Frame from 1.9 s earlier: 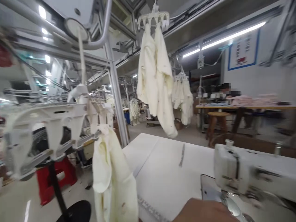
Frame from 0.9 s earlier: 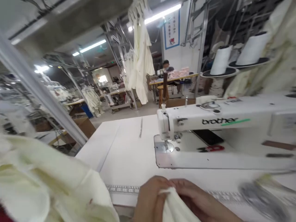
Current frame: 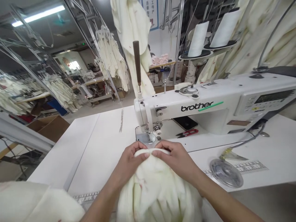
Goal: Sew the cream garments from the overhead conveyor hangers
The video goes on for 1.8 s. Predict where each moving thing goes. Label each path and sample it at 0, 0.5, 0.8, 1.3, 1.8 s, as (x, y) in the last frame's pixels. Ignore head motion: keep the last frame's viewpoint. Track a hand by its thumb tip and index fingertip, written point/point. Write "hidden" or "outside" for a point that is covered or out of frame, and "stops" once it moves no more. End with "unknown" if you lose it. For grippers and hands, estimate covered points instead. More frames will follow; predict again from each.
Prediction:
cream garment with small red prints: (156, 188) (153, 178) (153, 175) (152, 169) (152, 173)
left hand: (150, 151)/(147, 152) (145, 140)/(146, 141) (146, 138)/(147, 140) (145, 138)/(146, 139) (144, 137)/(146, 138)
right hand: (154, 151)/(155, 156) (153, 139)/(155, 141) (156, 139)/(156, 141) (156, 137)/(156, 140) (155, 135)/(154, 138)

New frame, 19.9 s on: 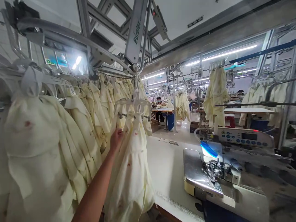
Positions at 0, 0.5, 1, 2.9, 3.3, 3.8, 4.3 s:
cream fleece garment with pocket and red prints: (131, 170) (122, 171) (113, 166) (146, 176) (149, 167) (158, 162) (164, 160)
left hand: (125, 134)/(124, 134) (105, 135)/(107, 138) (86, 135)/(85, 138) (159, 219)/(164, 215) outside (198, 183)/(208, 183) (206, 174)/(201, 175)

